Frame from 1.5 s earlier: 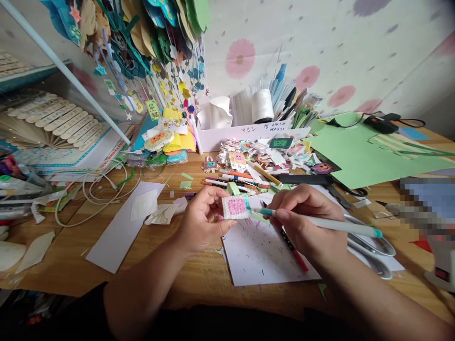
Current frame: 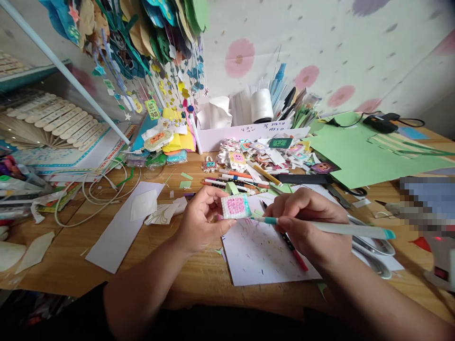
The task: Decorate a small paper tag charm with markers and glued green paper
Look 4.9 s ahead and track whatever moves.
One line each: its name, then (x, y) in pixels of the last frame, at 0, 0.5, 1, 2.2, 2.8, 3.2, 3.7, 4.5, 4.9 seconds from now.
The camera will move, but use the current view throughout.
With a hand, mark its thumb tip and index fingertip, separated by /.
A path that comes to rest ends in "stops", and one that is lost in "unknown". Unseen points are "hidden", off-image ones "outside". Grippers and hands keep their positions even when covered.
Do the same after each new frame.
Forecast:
small pink and teal paper tag charm with green loop: (236, 207) (234, 203) (246, 221) (238, 212) (237, 209) (236, 205) stops
white marker with teal ends: (324, 227) (288, 211) (296, 206) (311, 209) (314, 206) (313, 208) (312, 212) stops
left hand: (238, 220)/(226, 199) (247, 223)/(221, 203) (247, 242)/(240, 201) (245, 232)/(229, 203) (244, 228)/(228, 201) (244, 226)/(228, 199) (243, 224)/(228, 198) stops
right hand: (277, 214)/(289, 221) (253, 202)/(254, 194) (257, 208)/(256, 200) (284, 204)/(291, 207) (287, 201)/(295, 205) (287, 203)/(293, 207) stops

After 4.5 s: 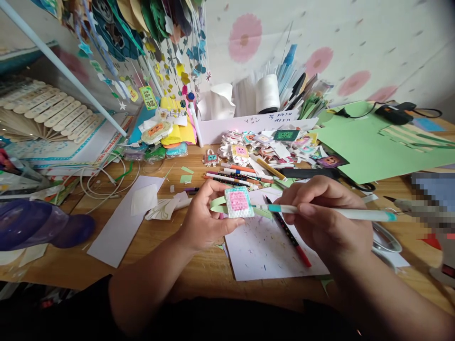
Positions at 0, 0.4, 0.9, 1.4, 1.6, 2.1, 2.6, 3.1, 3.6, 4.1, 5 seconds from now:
small pink and teal paper tag charm with green loop: (239, 202) (238, 204) (237, 202) (235, 200) (246, 201) (241, 212) (237, 201) (238, 204) (238, 203) (237, 203) (240, 207)
white marker with teal ends: (327, 212) (327, 215) (332, 218) (287, 206) (295, 197) (303, 194) (314, 207) (313, 206) (319, 207) (323, 208) (326, 210)
left hand: (247, 222)/(229, 195) (246, 220)/(229, 194) (246, 220)/(228, 195) (249, 217)/(224, 193) (248, 233)/(227, 186) (247, 225)/(241, 193) (242, 218)/(235, 190) (243, 221)/(235, 194) (243, 219)/(235, 194) (242, 220)/(233, 195) (244, 225)/(237, 199)
right hand: (298, 206)/(305, 211) (295, 205)/(301, 210) (302, 210)/(307, 218) (252, 207)/(258, 193) (262, 200)/(266, 187) (280, 188)/(272, 176) (287, 200)/(288, 198) (289, 199)/(292, 199) (293, 199)/(298, 205) (296, 197)/(299, 205) (296, 196)/(302, 206)

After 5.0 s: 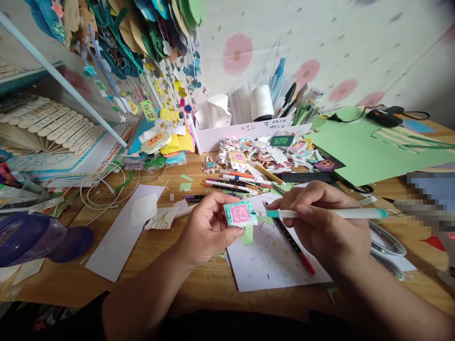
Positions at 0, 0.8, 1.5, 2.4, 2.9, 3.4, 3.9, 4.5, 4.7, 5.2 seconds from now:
white marker with teal ends: (323, 214) (318, 213) (319, 212) (326, 223) (289, 207) (321, 204) (316, 221) (320, 227) (318, 226) (315, 220)
left hand: (245, 232)/(237, 205) (240, 228)/(232, 202) (240, 228)/(231, 202) (240, 225)/(229, 201) (252, 240)/(229, 200) (249, 240)/(239, 205) (247, 233)/(235, 203) stops
right hand: (294, 202)/(300, 211) (296, 204)/(300, 211) (297, 204)/(301, 210) (302, 211)/(303, 219) (257, 213)/(266, 195) (307, 200)/(282, 186) (288, 216)/(293, 215) (292, 222)/(296, 226) (290, 221)/(294, 225) (292, 215)/(294, 217)

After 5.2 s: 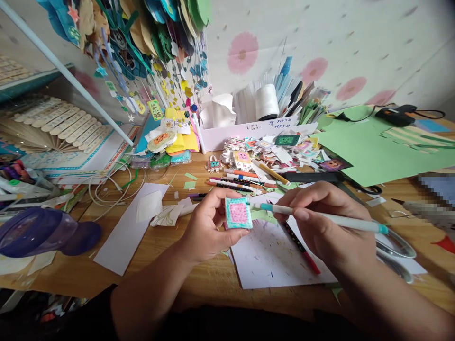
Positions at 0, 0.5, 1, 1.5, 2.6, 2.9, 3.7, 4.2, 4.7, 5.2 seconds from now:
small pink and teal paper tag charm with green loop: (238, 213) (239, 213) (237, 212) (237, 211) (241, 216) (242, 216) (242, 205) (246, 212) (248, 215) (250, 218)
white marker with teal ends: (321, 218) (328, 225) (331, 225) (327, 226) (327, 216) (307, 201) (291, 209) (339, 211) (342, 214) (337, 218)
left hand: (251, 233)/(239, 201) (251, 234)/(239, 201) (250, 232)/(237, 200) (250, 231)/(237, 199) (252, 235)/(241, 202) (253, 237)/(245, 203) (252, 225)/(237, 192) (251, 231)/(246, 198) (251, 236)/(249, 202) (252, 239)/(251, 203)
right hand: (297, 213)/(300, 215) (301, 217)/(303, 219) (299, 216)/(304, 220) (300, 221)/(303, 224) (301, 209)/(305, 213) (287, 199)/(281, 179) (258, 208)/(264, 191) (307, 203)/(304, 199) (303, 204)/(304, 209) (301, 206)/(303, 210)

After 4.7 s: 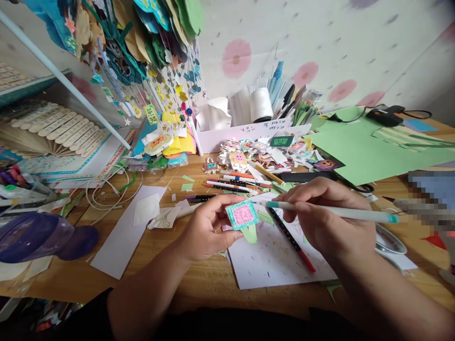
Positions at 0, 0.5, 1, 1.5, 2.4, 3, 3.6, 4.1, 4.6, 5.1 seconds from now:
white marker with teal ends: (328, 211) (324, 216) (332, 212) (300, 213) (319, 221) (334, 227) (316, 229) (334, 219) (338, 219) (336, 229)
left hand: (245, 235)/(243, 202) (246, 239)/(245, 204) (246, 240)/(246, 206) (239, 232)/(239, 193) (243, 228)/(232, 197) (247, 232)/(239, 202) (246, 233)/(241, 203) (246, 232)/(236, 201) (243, 232)/(234, 200) (241, 230)/(232, 198)
right hand: (293, 203)/(295, 208) (291, 205)/(293, 209) (298, 200)/(299, 206) (270, 211)/(267, 193) unknown

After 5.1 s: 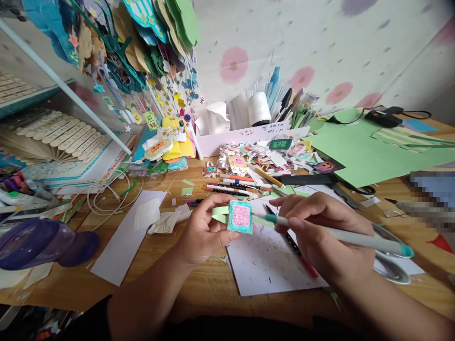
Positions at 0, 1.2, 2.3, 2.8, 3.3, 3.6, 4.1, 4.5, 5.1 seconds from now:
white marker with teal ends: (334, 234) (337, 239) (334, 242) (337, 237) (333, 234) (323, 247) (308, 257) (307, 263) (338, 259)
left hand: (240, 235)/(231, 203) (237, 233)/(227, 201) (234, 228)/(226, 198) (236, 234)/(228, 201) (238, 239)/(230, 204) (245, 239)/(236, 208) (246, 240)/(235, 209) (251, 246)/(233, 210) (242, 239)/(229, 208)
right hand: (290, 217)/(294, 225) (290, 224)/(294, 231) (286, 231)/(289, 238) (287, 220)/(290, 223) (292, 219)/(293, 222) (276, 229)/(278, 231) (266, 241)/(266, 246) (265, 246)/(264, 255) (282, 240)/(282, 251)

